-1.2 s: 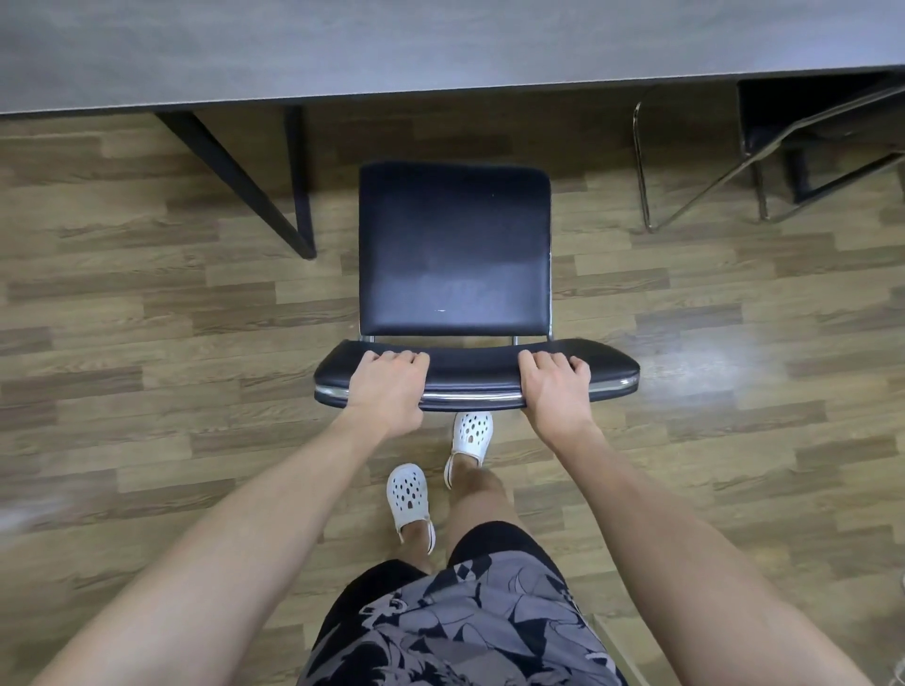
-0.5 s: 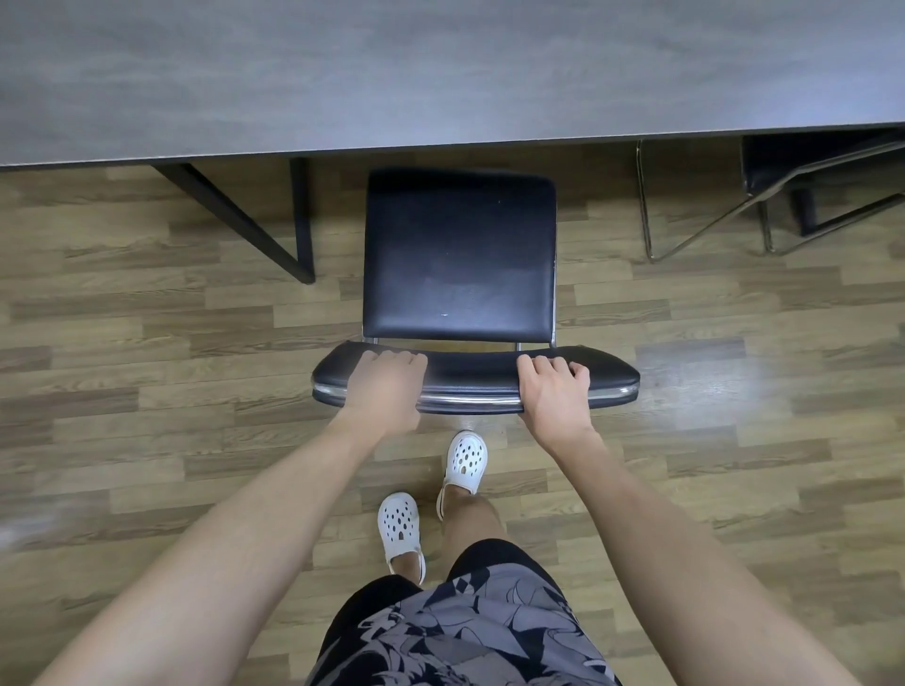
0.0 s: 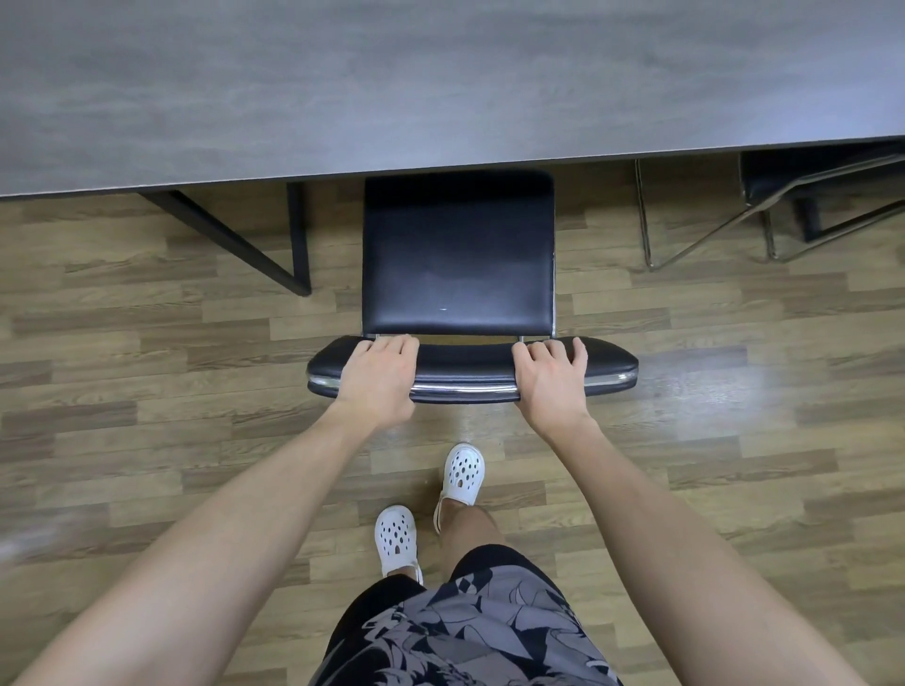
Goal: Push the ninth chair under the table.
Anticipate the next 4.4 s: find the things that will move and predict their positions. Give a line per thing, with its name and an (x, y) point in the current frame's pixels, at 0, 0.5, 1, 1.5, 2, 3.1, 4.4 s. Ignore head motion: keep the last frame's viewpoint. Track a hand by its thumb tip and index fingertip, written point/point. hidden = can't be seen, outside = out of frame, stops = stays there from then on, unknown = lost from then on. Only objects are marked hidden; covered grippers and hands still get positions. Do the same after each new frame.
black padded chair with chrome frame: (462, 306) (483, 273) (489, 244) (495, 217) (502, 208) (517, 182) (507, 179)
left hand: (402, 393)/(411, 346) (409, 361)/(401, 276) (423, 329)/(415, 236) (422, 283)/(430, 186) (447, 262)/(436, 159) (463, 218)/(446, 121) (433, 245)/(427, 194)
right hand: (539, 409)/(530, 372) (562, 347)/(544, 275) (569, 315)/(550, 234) (573, 275)/(559, 189) (575, 244)/(561, 160) (577, 197)/(567, 112) (516, 246)/(538, 186)

